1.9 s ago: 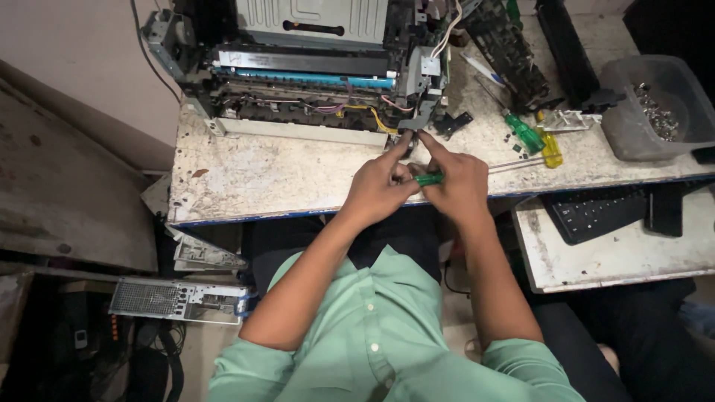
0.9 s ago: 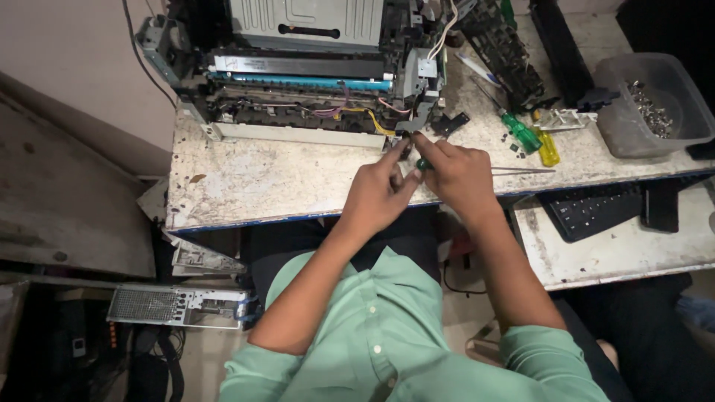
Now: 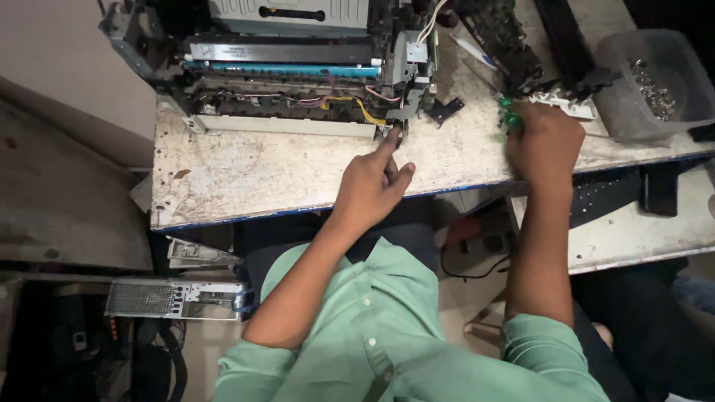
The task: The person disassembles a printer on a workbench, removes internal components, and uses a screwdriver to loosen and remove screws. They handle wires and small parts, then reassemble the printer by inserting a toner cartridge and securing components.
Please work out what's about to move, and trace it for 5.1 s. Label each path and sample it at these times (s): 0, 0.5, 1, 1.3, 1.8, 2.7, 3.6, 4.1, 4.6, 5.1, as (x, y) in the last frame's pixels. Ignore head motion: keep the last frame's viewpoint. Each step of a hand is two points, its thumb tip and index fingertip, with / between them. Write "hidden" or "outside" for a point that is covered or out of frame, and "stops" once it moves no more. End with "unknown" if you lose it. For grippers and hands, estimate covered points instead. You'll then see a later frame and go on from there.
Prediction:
slim green-handled screwdriver: (543, 127) (452, 155) (455, 153) (450, 156) (444, 160) (498, 151) (498, 145) stops
left hand: (411, 170)/(399, 127) (416, 182)/(395, 127) (414, 180)/(395, 124) (411, 178)/(396, 123) (407, 184)/(402, 123) (408, 176)/(401, 120) (423, 176)/(398, 120) (428, 171)/(399, 121) (424, 173)/(404, 122) (417, 173)/(403, 129)
right hand: (514, 124)/(511, 109) (424, 162)/(410, 123) (426, 162)/(408, 121) (420, 161)/(410, 123) (419, 172)/(405, 126) (467, 169)/(470, 162) (407, 152)/(408, 122) (409, 164)/(404, 125) (403, 167)/(402, 125) (401, 170)/(402, 126)

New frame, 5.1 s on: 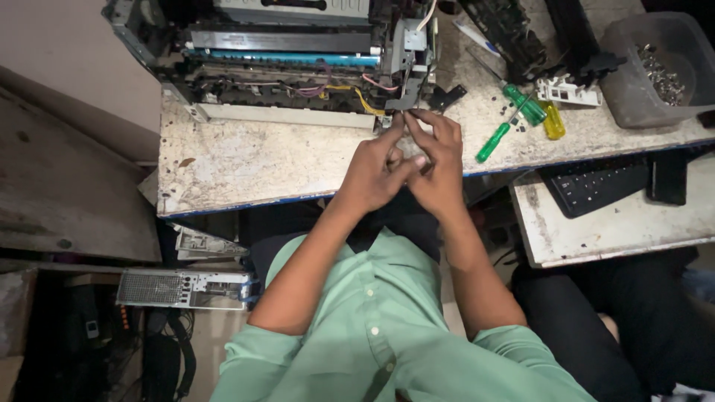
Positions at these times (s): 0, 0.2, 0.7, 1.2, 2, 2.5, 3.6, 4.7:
left hand: (420, 162)/(406, 117) (411, 148)/(400, 116) (420, 150)/(400, 113) (421, 160)/(400, 116) (403, 146)/(398, 144) (367, 80)/(353, 51) (353, 30)/(337, 28) (346, 33)/(334, 24)
right hand: (404, 159)/(404, 114) (402, 155)/(405, 115) (409, 147)/(404, 116) (410, 162)/(403, 122) (405, 143)/(417, 119) (394, 141)/(407, 133) (407, 123)/(413, 120) (410, 120)/(435, 109)

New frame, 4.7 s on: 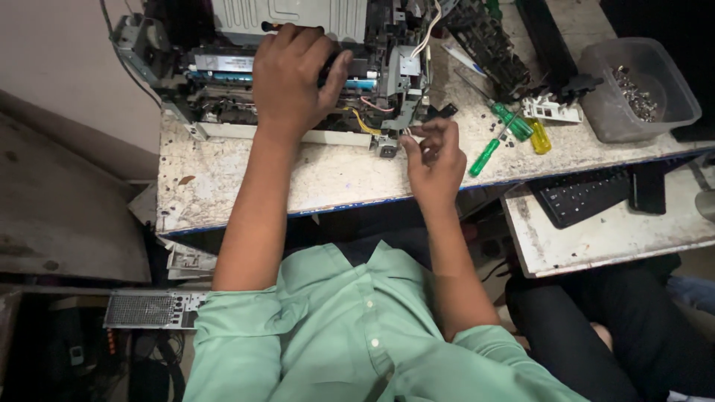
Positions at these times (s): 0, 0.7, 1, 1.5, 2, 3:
right hand: (404, 136)/(427, 126) (396, 137)/(410, 133) (429, 116)/(442, 99) (426, 30)/(433, 28) (415, 51)/(423, 48) (435, 57)/(433, 61)

